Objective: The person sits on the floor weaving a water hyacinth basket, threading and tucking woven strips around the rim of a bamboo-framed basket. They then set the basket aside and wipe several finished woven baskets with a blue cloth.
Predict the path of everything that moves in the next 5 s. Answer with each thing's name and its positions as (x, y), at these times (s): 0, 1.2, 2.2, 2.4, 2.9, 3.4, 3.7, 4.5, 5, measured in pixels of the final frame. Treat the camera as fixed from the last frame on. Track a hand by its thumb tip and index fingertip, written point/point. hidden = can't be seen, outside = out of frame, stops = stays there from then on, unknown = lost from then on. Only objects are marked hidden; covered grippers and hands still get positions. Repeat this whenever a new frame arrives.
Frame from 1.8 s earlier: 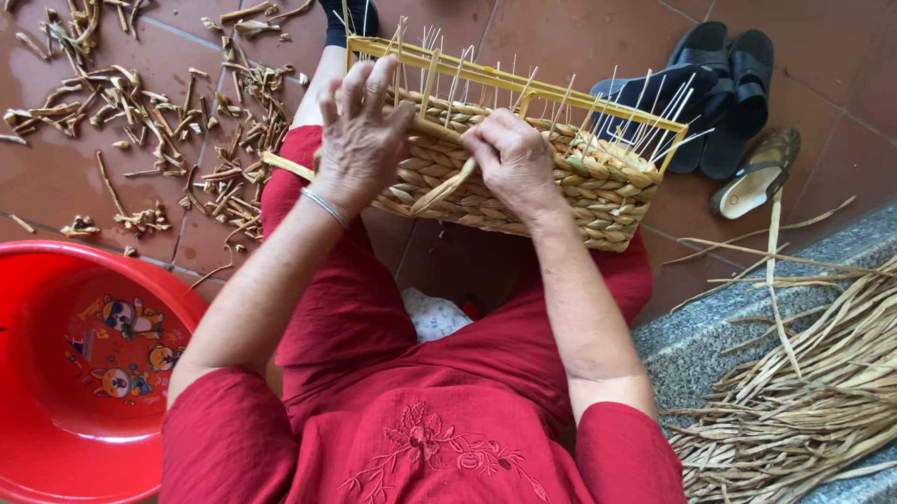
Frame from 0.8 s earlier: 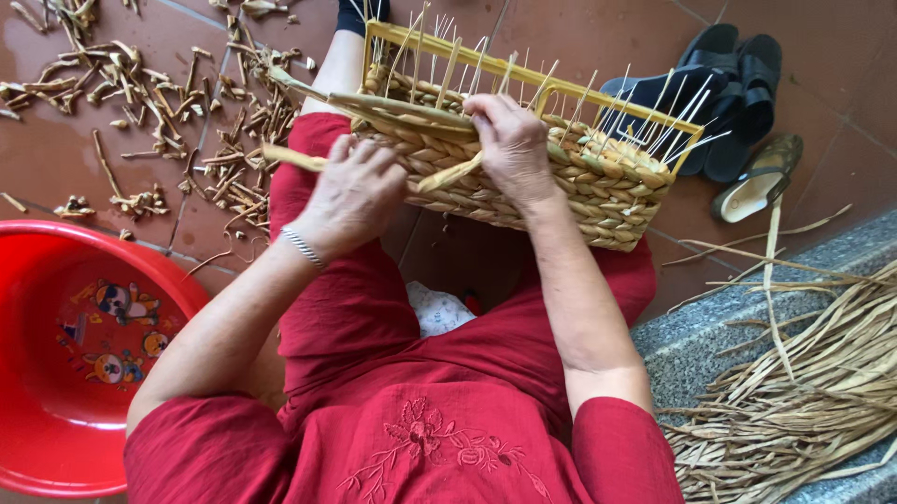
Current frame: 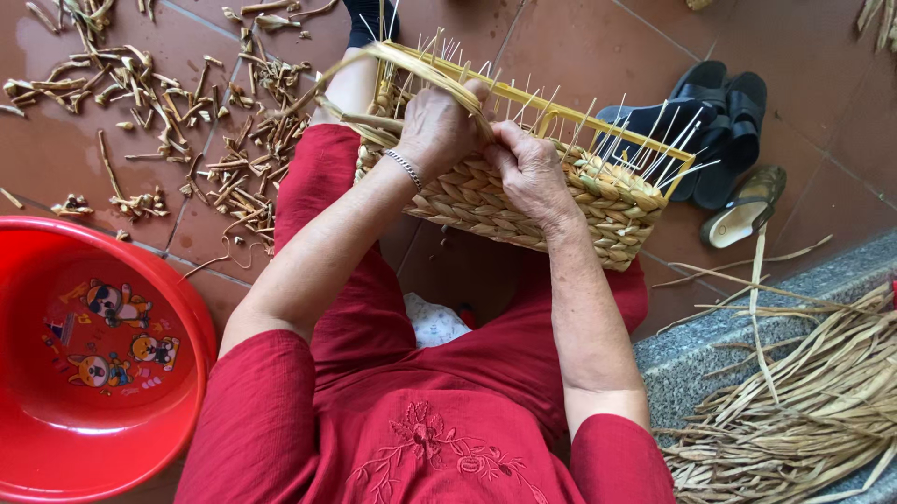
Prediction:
water hyacinth weaving strand: (413, 63) (413, 144) (377, 143) (408, 148) (329, 151) (332, 170) (420, 167) (404, 152) (391, 48)
water hyacinth weaving strand: (357, 122) (416, 186) (408, 176) (411, 145) (421, 63) (374, 103) (415, 121) (358, 110) (329, 105)
left hand: (488, 117)/(478, 100) (375, 147)/(351, 139) (385, 187)/(382, 180) (399, 153)/(384, 146) (451, 130)/(451, 125) (448, 169)/(446, 162) (391, 121)/(390, 100) (369, 153)/(371, 140) (423, 132)/(424, 111)
right hand: (486, 147)/(479, 136) (511, 162)/(515, 142) (461, 184)/(451, 149) (448, 169)/(441, 137) (469, 134)/(465, 130) (454, 129)/(455, 117) (455, 129)/(454, 125) (445, 123)/(434, 102) (446, 120)/(442, 114)

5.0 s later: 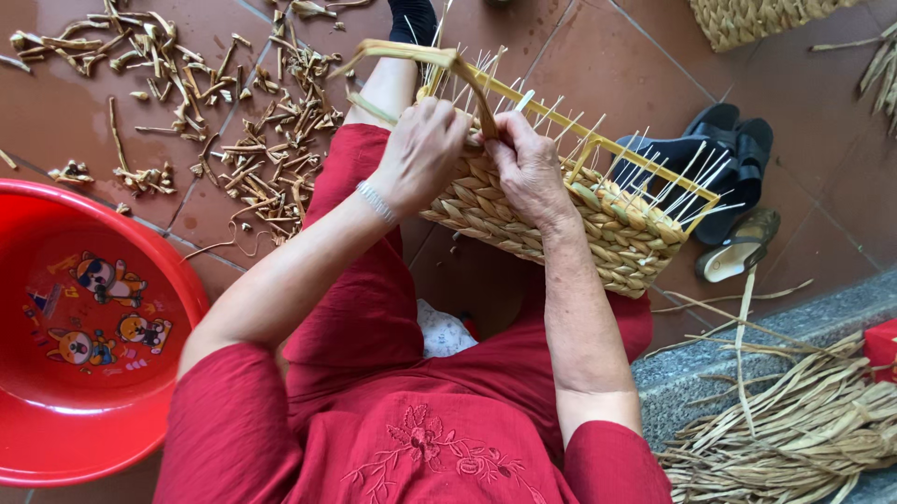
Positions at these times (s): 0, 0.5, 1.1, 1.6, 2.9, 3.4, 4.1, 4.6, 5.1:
water hyacinth weaving strand: (442, 59) (424, 56) (433, 125) (394, 115) (317, 147) (426, 148) (399, 103) (429, 23) (460, 61)
water hyacinth weaving strand: (371, 108) (358, 151) (442, 171) (428, 172) (381, 103) (429, 102) hidden hidden hidden
left hand: (458, 145)/(463, 124) (461, 136)/(456, 141) (405, 113)/(397, 108) (409, 196)/(407, 167) (446, 152)/(444, 144) (426, 111)/(415, 105) (384, 85)/(389, 71) (432, 88)/(454, 71) (422, 66)/(430, 49)
right hand: (486, 138)/(483, 131) (482, 131)/(478, 118) (478, 123)/(478, 127) (473, 130)/(455, 108) (452, 118)/(451, 112) (457, 104)/(464, 101) (439, 120)/(438, 96) (446, 94)/(456, 71) (433, 112)/(444, 87)

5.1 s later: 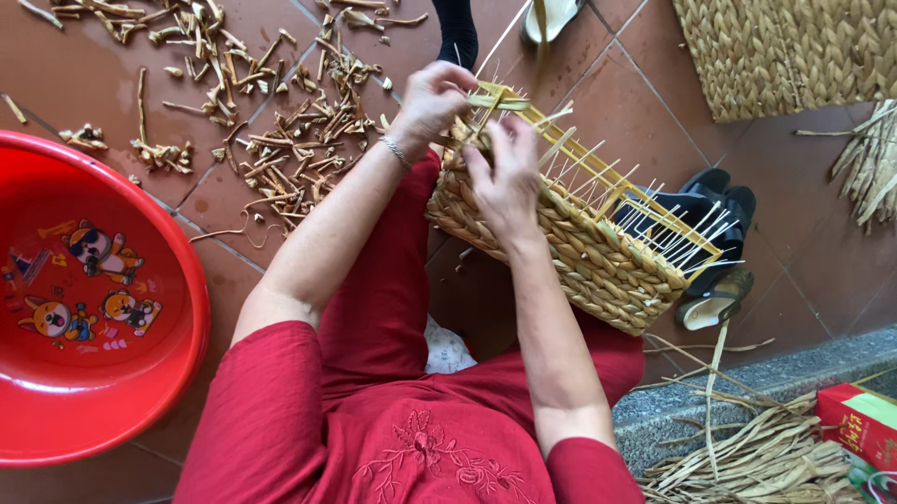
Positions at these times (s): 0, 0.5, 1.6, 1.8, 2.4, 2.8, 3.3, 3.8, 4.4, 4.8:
unfinished woven basket with yellow frame: (575, 217) (564, 211) (577, 235) (585, 234) (570, 221) stops
water hyacinth weaving strand: (505, 102) (458, 94) (420, 108) (496, 182) (507, 173) (501, 173) (483, 184) (492, 193) (497, 206) (489, 203)
water hyacinth weaving strand: hidden (440, 132) (432, 155) (432, 155) (420, 89) (387, 88) (462, 74) (473, 73) (501, 87) hidden
left hand: (465, 99)/(474, 85) (431, 77)/(430, 88) (294, 53)/(336, 71) (500, 230)/(513, 231) (463, 152)/(454, 133) (449, 131)/(446, 123) (470, 125)/(460, 107) (475, 123)/(479, 94) (471, 132)/(472, 119) (475, 136)/(473, 135)
right hand: (475, 145)/(489, 124) (623, 302)/(621, 297) (545, 237)/(531, 226) (524, 188)/(488, 201) (525, 192)/(526, 199) (521, 198)/(520, 208) (481, 218)/(492, 225) (501, 123)/(496, 118) (501, 146)/(498, 136) (495, 174)/(493, 169)

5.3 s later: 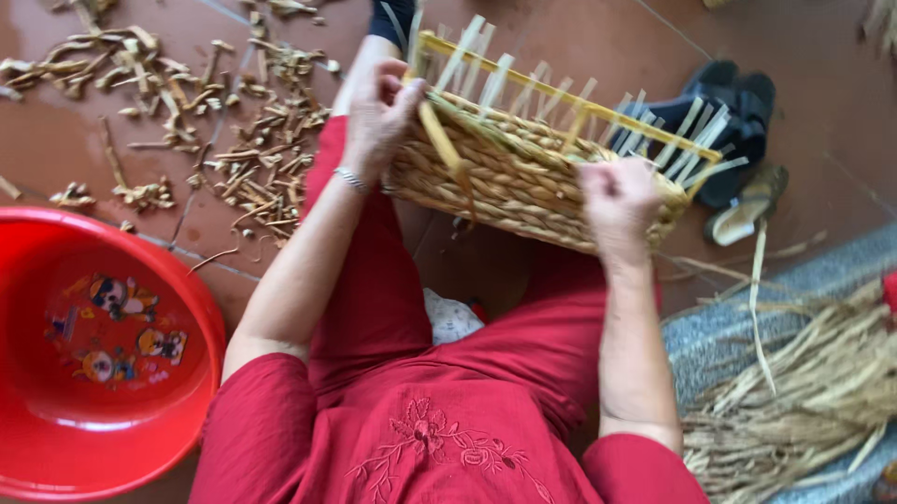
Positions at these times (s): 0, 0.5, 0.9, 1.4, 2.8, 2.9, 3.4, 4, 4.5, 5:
unfinished woven basket with yellow frame: (540, 154) (515, 173) (512, 178) (548, 167) outside (555, 38) (618, 114) (787, 309) (754, 346) (690, 316)
water hyacinth weaving strand: (446, 151) (404, 165) (380, 184) hidden outside (458, 60) (432, 101) (705, 231) (651, 269) (575, 297)
left hand: (416, 85)/(405, 76) (368, 111)/(387, 114) (337, 125)/(362, 131) (296, 191)/(293, 158) outside outside (380, 8)/outside (697, 198)/(743, 157) (639, 268)/(670, 233) (583, 282)/(586, 278)
right hand: (592, 167)/(596, 177) (635, 243)/(650, 228) (651, 265)/(648, 235) (734, 337)/(721, 265) (861, 8)/(839, 16) (764, 80)/(753, 78) (780, 258)/(817, 228) outside (805, 490)/(865, 499) (664, 426)/(682, 443)

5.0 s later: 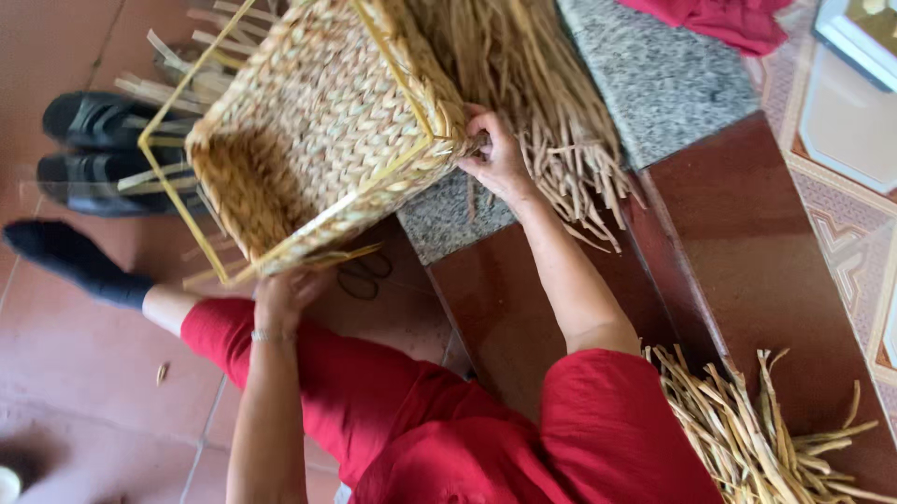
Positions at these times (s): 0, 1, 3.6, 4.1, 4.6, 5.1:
unfinished woven basket with yellow frame: (315, 133) (189, 131) stops
left hand: (303, 262)/(306, 248) outside unknown
right hand: (452, 152)/(467, 130) (234, 384)/(207, 385) unknown

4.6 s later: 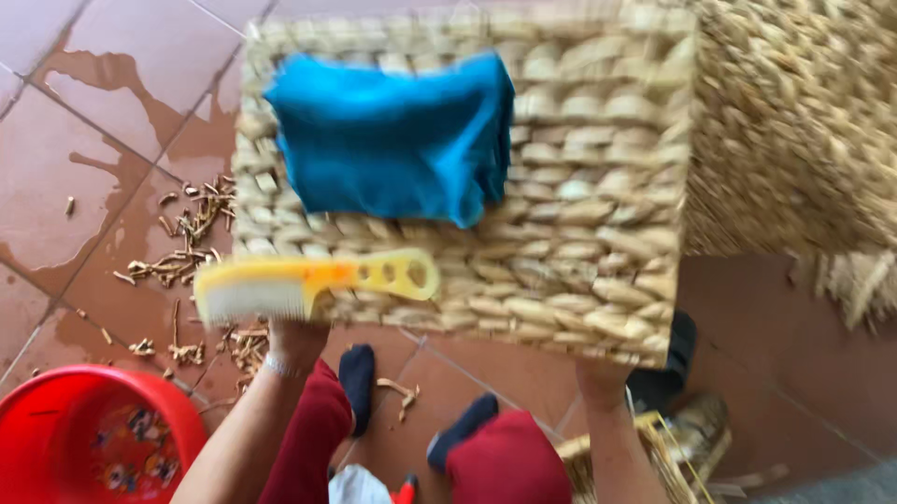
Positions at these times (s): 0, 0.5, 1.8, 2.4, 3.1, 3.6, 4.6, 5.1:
finished rectangular woven basket: (469, 182) (515, 264) (532, 327) (511, 334) (510, 338) (511, 358) (496, 356) (512, 344)
blue cloth: (392, 137) (392, 137) (536, 295) (422, 382) (448, 355) (622, 371) (677, 400) (421, 357)
left hand: (289, 272)/(307, 253) (374, 304)/(388, 299) (460, 356)/(452, 306) (445, 409)/(434, 349) (449, 414)/(426, 342) (445, 437)/(420, 361) (423, 409)/(384, 346) (422, 404)/(397, 350)
right hand: (598, 320)/(617, 300) (595, 348)/(613, 325) (523, 307)/(525, 282) (417, 405)/(396, 392) (456, 380)/(448, 358) (615, 347)/(651, 329) (656, 375)/(691, 373) (431, 393)/(415, 373)

